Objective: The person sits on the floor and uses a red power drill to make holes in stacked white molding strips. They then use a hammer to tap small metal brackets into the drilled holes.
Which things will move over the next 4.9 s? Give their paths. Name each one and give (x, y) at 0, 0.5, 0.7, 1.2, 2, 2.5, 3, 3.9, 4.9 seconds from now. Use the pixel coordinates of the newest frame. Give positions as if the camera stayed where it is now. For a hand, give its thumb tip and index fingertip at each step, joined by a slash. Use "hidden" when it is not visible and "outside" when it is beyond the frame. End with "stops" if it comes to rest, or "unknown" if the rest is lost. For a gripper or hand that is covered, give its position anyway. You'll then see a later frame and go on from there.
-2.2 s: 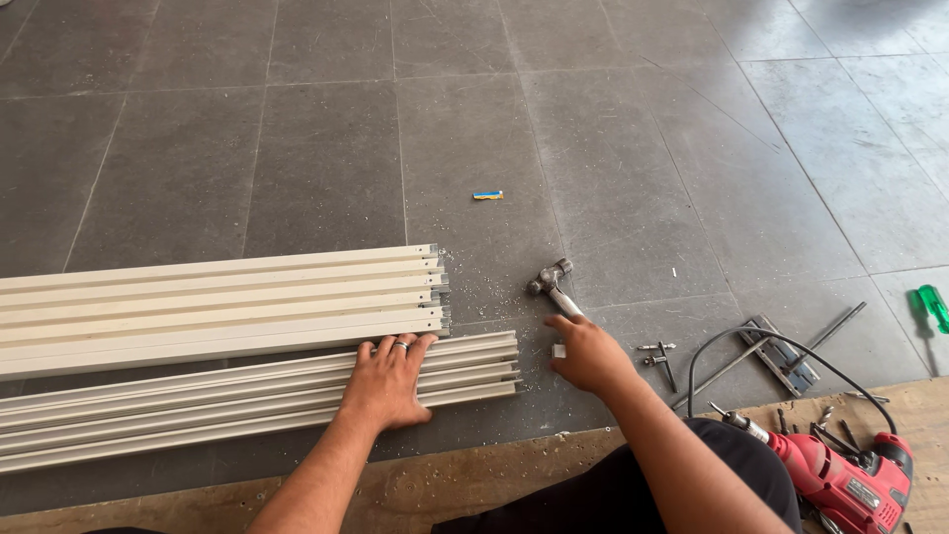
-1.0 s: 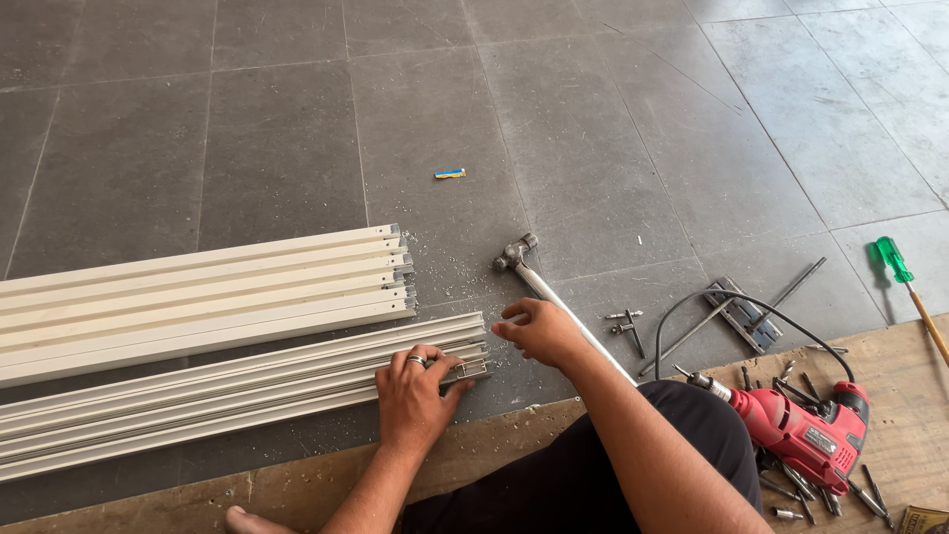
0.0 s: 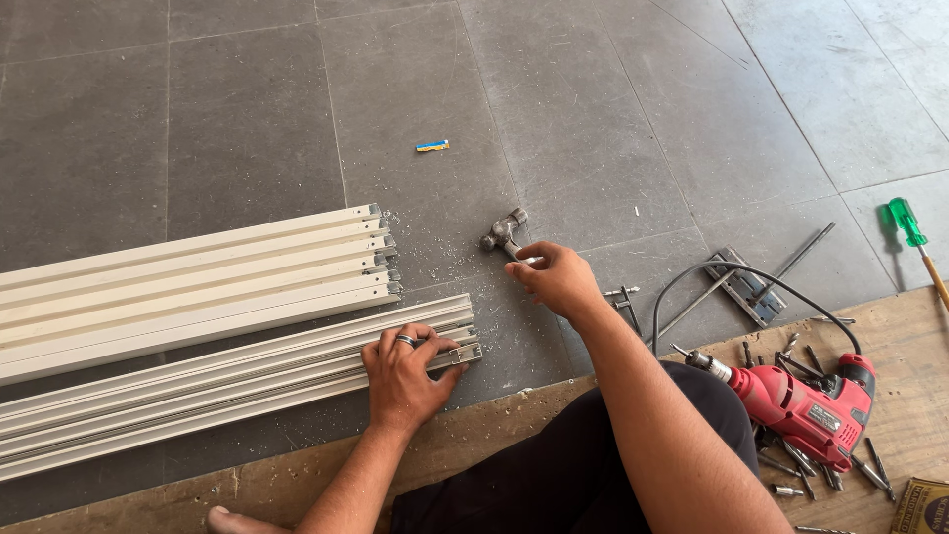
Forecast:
ball-peen hammer with steel handle: (537, 273) (537, 273) (537, 273) (537, 273) (537, 273) (545, 277) (536, 299) (550, 277) (545, 273)
small metal pin: (526, 261) (527, 260) (528, 259) (527, 258) (461, 354) hidden hidden hidden hidden
right hand: (509, 268)/(521, 258) (508, 267)/(521, 257) (509, 268)/(520, 256) (508, 268)/(521, 255) (469, 359)/(467, 353) (537, 288)/(555, 263) (529, 301)/(539, 304) (546, 283)/(556, 285) (539, 280)/(550, 281)

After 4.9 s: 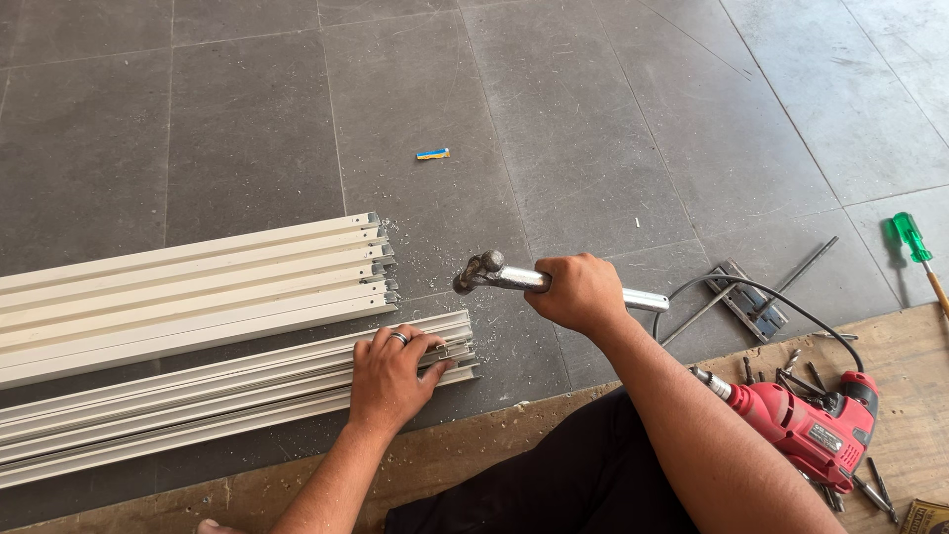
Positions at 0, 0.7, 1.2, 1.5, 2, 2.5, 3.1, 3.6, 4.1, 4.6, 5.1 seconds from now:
small white profile offcut: (455, 352) (457, 350) (458, 349) (458, 349) (458, 348) (457, 347) (458, 348) (456, 347) (457, 346) (456, 345) (447, 324)
left hand: (450, 369)/(435, 344) (451, 368)/(442, 343) (455, 367)/(442, 341) (456, 368)/(443, 342) (453, 365)/(445, 342) (453, 365)/(444, 344) (453, 366)/(444, 340) (453, 364)/(444, 338) (454, 365)/(444, 339) (454, 361)/(446, 338) (445, 339)/(431, 319)

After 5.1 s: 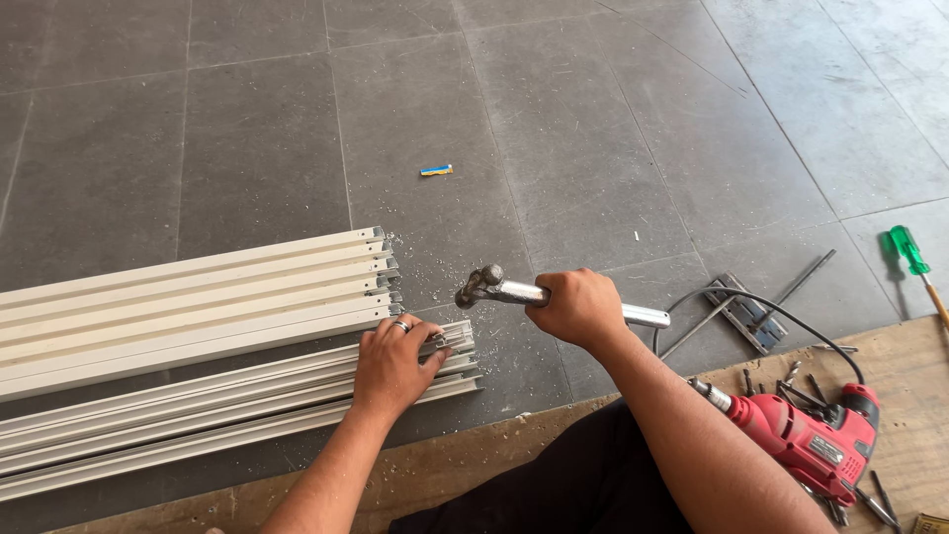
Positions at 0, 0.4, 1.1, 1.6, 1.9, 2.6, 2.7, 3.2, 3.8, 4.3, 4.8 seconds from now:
small white profile offcut: (451, 340) (451, 344) (454, 348) (455, 347) (456, 348) (455, 346) (457, 346) (455, 345) (446, 333) (445, 317) (446, 310)
left hand: (448, 354)/(435, 334) (446, 364)/(437, 343) (447, 367)/(439, 342) (452, 366)/(440, 344) (452, 367)/(440, 340) (451, 364)/(441, 341) (452, 364)/(443, 341) (450, 362)/(442, 341) (443, 346)/(433, 327) (442, 335)/(431, 318) (439, 331)/(429, 309)

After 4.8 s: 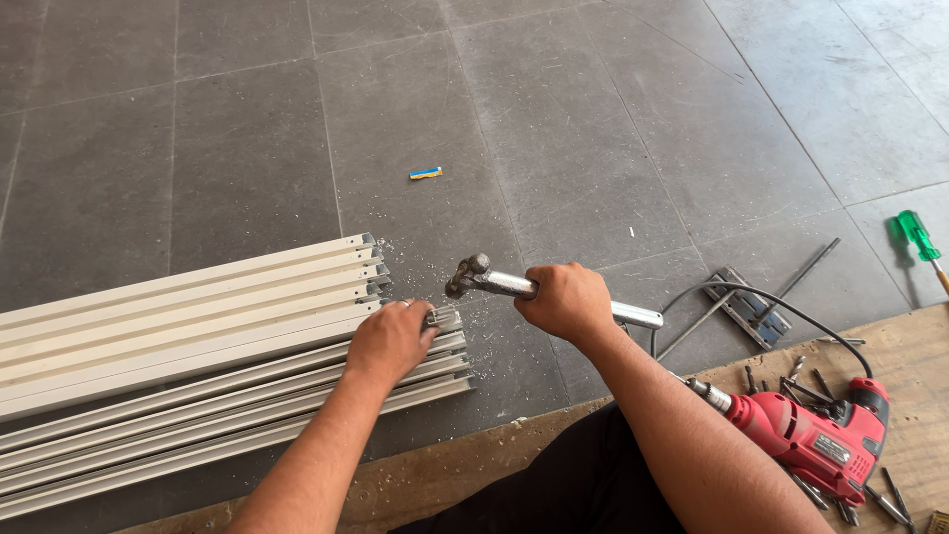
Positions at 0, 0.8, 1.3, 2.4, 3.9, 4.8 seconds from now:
ball-peen hammer with steel handle: (532, 289) (532, 291) (531, 289) (536, 286) (549, 278) (550, 311)
small white profile offcut: (440, 316) (441, 319) (441, 319) (442, 319) (445, 320) (464, 313)
left hand: (434, 337)/(423, 315) (438, 335)/(429, 316) (440, 335)/(429, 318) (441, 334)/(432, 313) (446, 333)/(435, 310) (470, 328)/(459, 307)
right hand: (525, 298)/(535, 298) (524, 297)/(535, 297) (524, 296)/(534, 296) (526, 293)/(535, 295) (544, 284)/(552, 285) (465, 302)/(479, 289)

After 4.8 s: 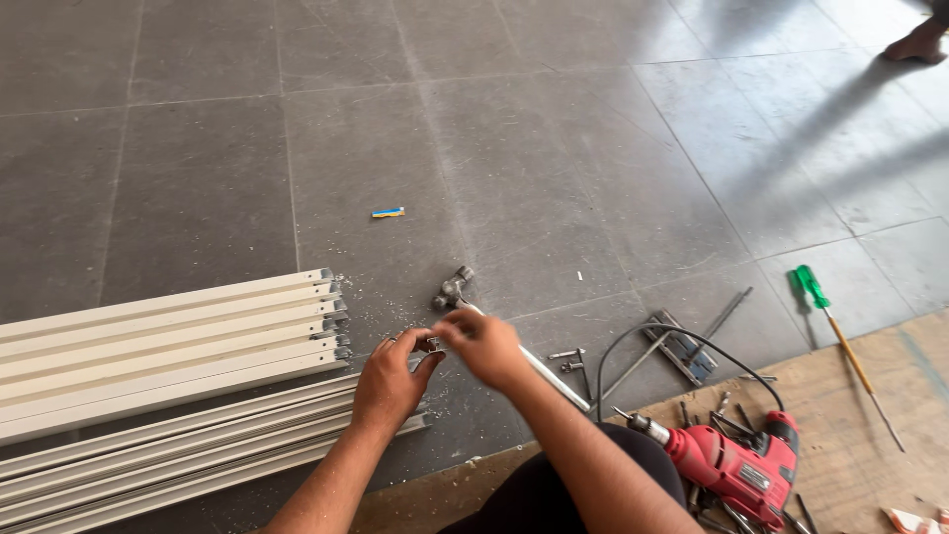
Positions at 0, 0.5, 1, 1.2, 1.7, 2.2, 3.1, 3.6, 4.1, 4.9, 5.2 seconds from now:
red corded power drill: (733, 467) (733, 467) (733, 467) (733, 467) (733, 467) (733, 467) (755, 464) (711, 391) (486, 406) (498, 410) (488, 413)
small white profile offcut: (433, 343) (474, 357) (515, 371) stops
bunch of white channel molding strips: (214, 444) (214, 444) (128, 476) (130, 472) (151, 467) (193, 464) stops
left hand: (439, 358)/(430, 336) (369, 442)/(338, 360) (263, 471)/(275, 382) (265, 477)/(274, 388) (283, 480)/(278, 386) (328, 469)/(298, 375) (348, 452)/(321, 371) (363, 463)/(328, 370) (366, 463)/(338, 375) stops
right hand: (436, 332)/(449, 320) (484, 344)/(501, 325) (435, 465)/(417, 355) (434, 458)/(414, 352) (438, 443)/(426, 349) (553, 375)/(537, 319) (782, 519)/(744, 427) (736, 431)/(713, 346) (498, 442)/(478, 356) (520, 440)/(507, 365) (506, 439)/(497, 370)

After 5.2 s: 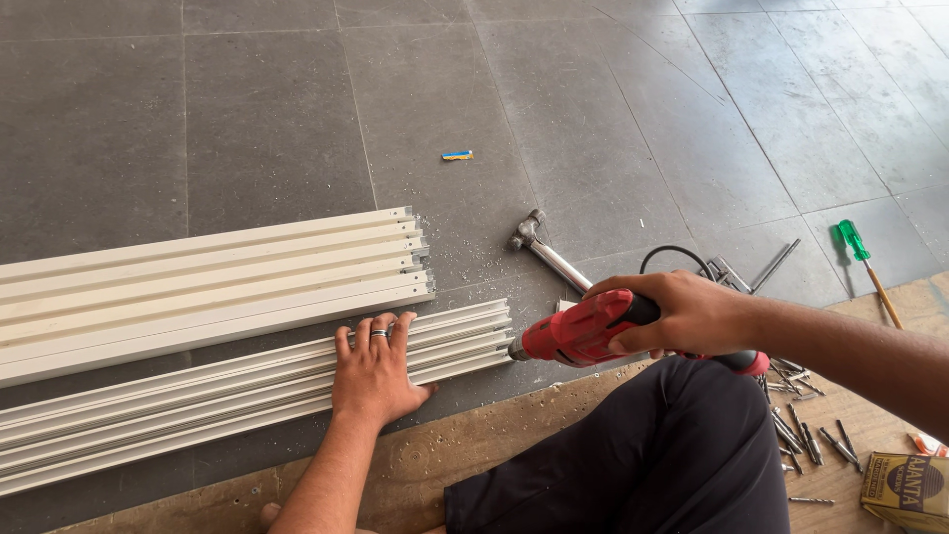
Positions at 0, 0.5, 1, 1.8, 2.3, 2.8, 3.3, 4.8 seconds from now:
red corded power drill: (602, 325) (552, 357) (505, 334) (509, 313) (517, 300) (492, 306) (464, 301) (488, 270)
right hand: (612, 349)/(583, 298) (620, 389)/(550, 341) (603, 360)/(535, 350) (613, 343)/(537, 315) (601, 345)/(539, 297) (598, 335)/(534, 329) (585, 312)/(511, 331) (590, 316)/(526, 272)

